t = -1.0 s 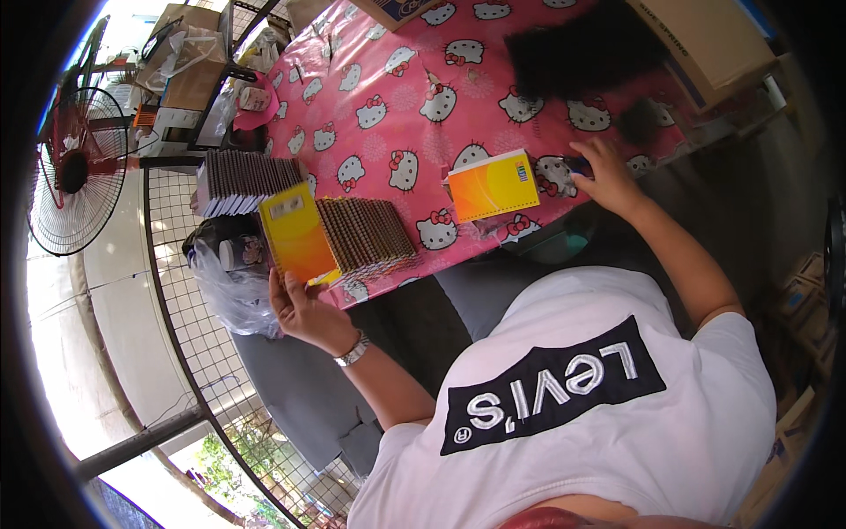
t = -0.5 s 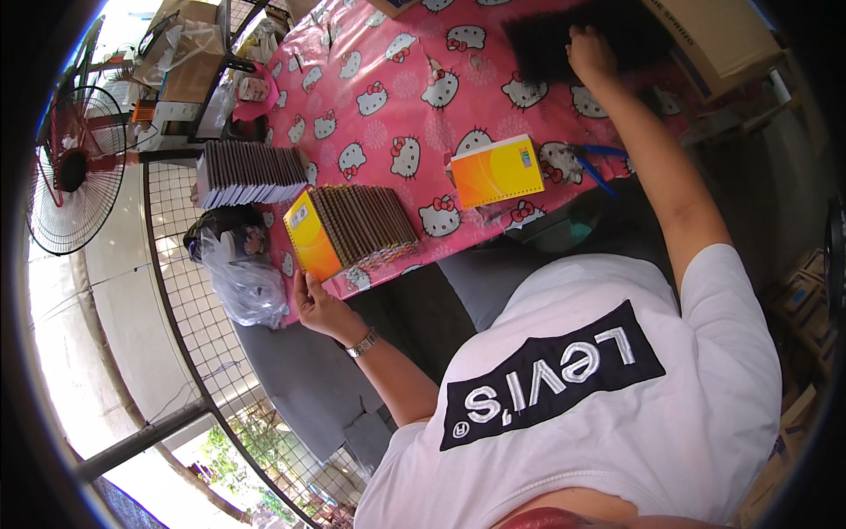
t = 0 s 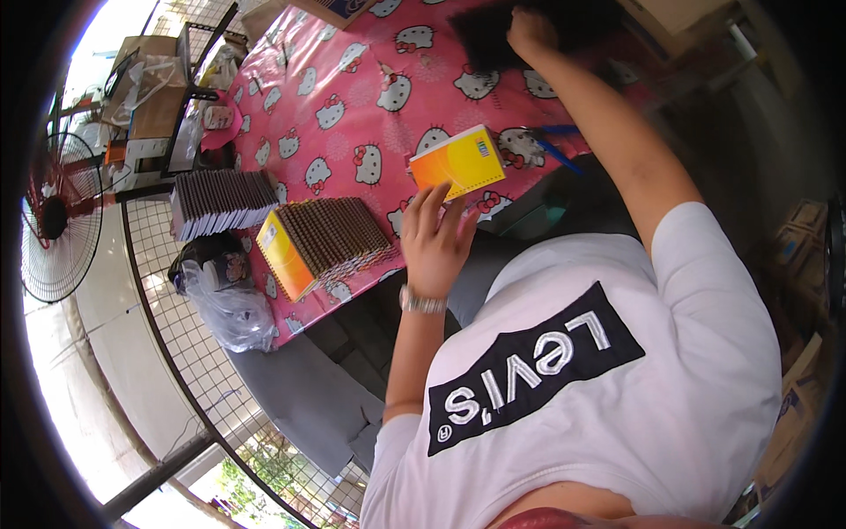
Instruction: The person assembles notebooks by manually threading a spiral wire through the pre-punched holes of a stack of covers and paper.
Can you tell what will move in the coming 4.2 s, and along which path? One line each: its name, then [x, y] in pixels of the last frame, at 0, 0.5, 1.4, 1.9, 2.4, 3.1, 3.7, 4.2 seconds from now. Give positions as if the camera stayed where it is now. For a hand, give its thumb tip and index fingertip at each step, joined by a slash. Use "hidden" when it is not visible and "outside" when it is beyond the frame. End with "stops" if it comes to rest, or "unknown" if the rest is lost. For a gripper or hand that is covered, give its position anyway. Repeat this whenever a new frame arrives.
yellow-orange notebook: [457, 163] [462, 155] [461, 153] [459, 151] [462, 144] [469, 141] [462, 147] [458, 156]
small dark green pad: [606, 81] [606, 81] [606, 81] [606, 81] [606, 81] [606, 81] [497, 158] [484, 138]
black spiral wire: hidden hidden [486, 170] [482, 171] [476, 147] [491, 147] [471, 160] [466, 162]
left hand: [459, 214]/[454, 200] [470, 190]/[473, 181] [465, 181]/[472, 173] [461, 179]/[465, 163] [457, 162]/[460, 146] [489, 168]/[491, 146] [476, 178]/[469, 158] [442, 171]/[436, 157]
right hand: [515, 25]/[516, 18] [517, 14]/[516, 6] [515, 184]/[501, 170] [505, 188]/[492, 165] [501, 144]/[484, 130] [503, 160]/[498, 132] [511, 162]/[491, 151] [501, 155]/[479, 141]

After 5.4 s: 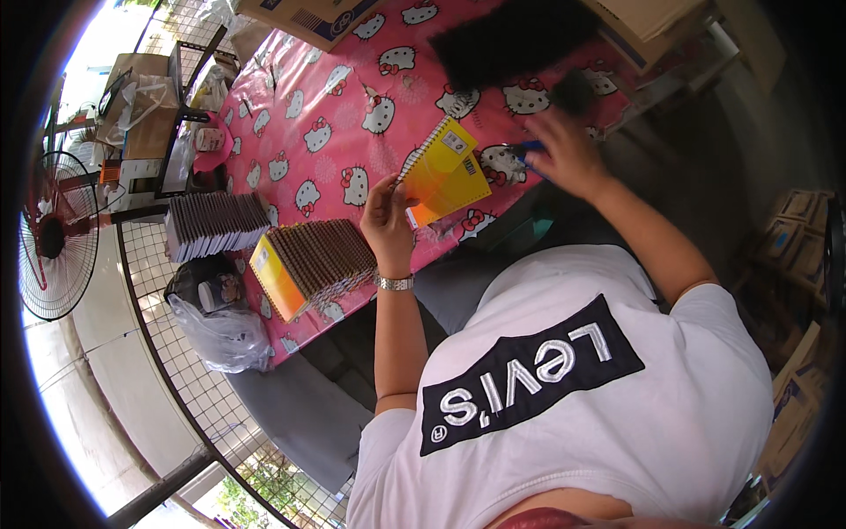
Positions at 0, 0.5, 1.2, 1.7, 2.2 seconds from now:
yellow-orange notebook: [435, 163] [435, 160] [417, 166] [281, 282] [272, 275]
blue-handled pliers: [527, 153] [444, 208] [457, 203] [533, 156] [533, 156]
black spiral wire: [420, 151] [425, 150] [418, 170] hidden hidden
left hand: [399, 185]/[398, 177] [406, 190]/[400, 178] [392, 205]/[386, 190] [255, 245]/[252, 236] [258, 284]/[249, 275]
right hand: [538, 151]/[535, 116] [456, 221]/[439, 187] [462, 218]/[449, 194] [468, 78]/[470, 65] [472, 50]/[475, 49]

